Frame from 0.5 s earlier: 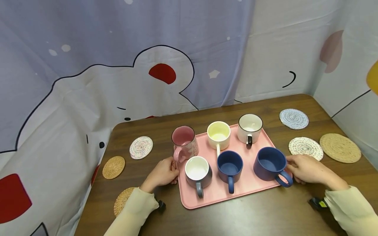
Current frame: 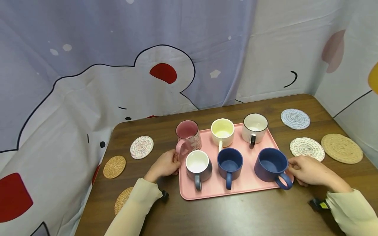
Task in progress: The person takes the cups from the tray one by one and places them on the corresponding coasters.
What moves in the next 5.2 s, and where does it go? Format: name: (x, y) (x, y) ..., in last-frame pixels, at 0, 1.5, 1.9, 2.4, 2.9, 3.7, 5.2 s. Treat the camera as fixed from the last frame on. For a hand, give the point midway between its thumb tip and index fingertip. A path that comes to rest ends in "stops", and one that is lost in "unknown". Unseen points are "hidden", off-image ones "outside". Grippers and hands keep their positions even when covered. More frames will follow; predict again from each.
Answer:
white coaster with pink speckles: (142, 147) (142, 147) (142, 147) (142, 146) (145, 145) (166, 133) (174, 129)
left hand: (177, 161) (177, 157) (156, 142) (145, 145) (149, 145) (168, 135) (177, 132)

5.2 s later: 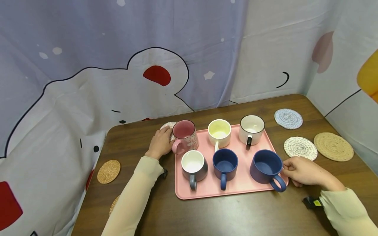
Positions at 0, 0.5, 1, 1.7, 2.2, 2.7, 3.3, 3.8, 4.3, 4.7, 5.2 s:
round wicker coaster: (109, 171) (109, 171) (109, 171) (109, 171) (111, 170) (119, 162) (133, 150) (141, 141) stops
left hand: (172, 134) (166, 135) (143, 145) (121, 161) (117, 167) (123, 161) (137, 149) (144, 141) (145, 138) (145, 138) (143, 143)

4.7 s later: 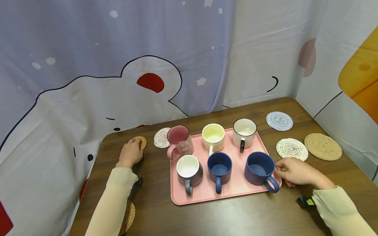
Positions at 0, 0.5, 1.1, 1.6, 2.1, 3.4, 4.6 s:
round wicker coaster: (126, 218) (126, 218) (126, 218) (126, 218) (121, 217) (135, 186) (135, 169)
left hand: (140, 144) (138, 149) (137, 167) (137, 189) (135, 203) (141, 181) (141, 163)

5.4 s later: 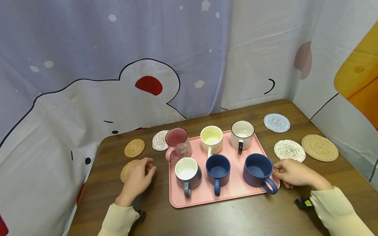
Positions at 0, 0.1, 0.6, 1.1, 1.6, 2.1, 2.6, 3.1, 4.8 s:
light blue woven coaster: (276, 123) (276, 123) (276, 123) (276, 123) (276, 123) (276, 123) (272, 121) (259, 120) (251, 120)
left hand: (154, 164) (156, 165) (165, 167) (169, 171) (170, 175) stops
right hand: (271, 175) (270, 175) (270, 175) (272, 172) (266, 131) (266, 122) (263, 123) (253, 123) (246, 124)

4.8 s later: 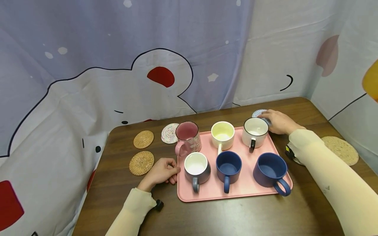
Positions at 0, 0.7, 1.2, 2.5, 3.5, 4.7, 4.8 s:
large tan woven coaster: (339, 151) (339, 151) (339, 151) (318, 134) (295, 118) stops
right hand: (259, 122) (270, 122) (300, 129) (309, 134) (288, 119) (291, 126) (291, 129)

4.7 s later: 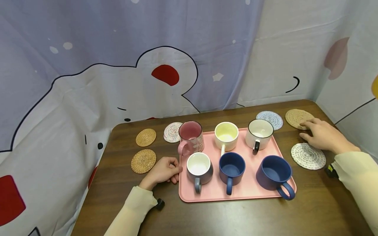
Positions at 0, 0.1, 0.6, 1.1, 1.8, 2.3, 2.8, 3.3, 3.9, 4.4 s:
white coaster with green speckles: (308, 156) (308, 156) (308, 156) (308, 156) (315, 151) (317, 148) stops
right hand: (296, 129) (297, 131) (293, 145) (292, 153) (300, 149) (302, 146) (302, 145) (301, 145) (301, 143) (298, 155)

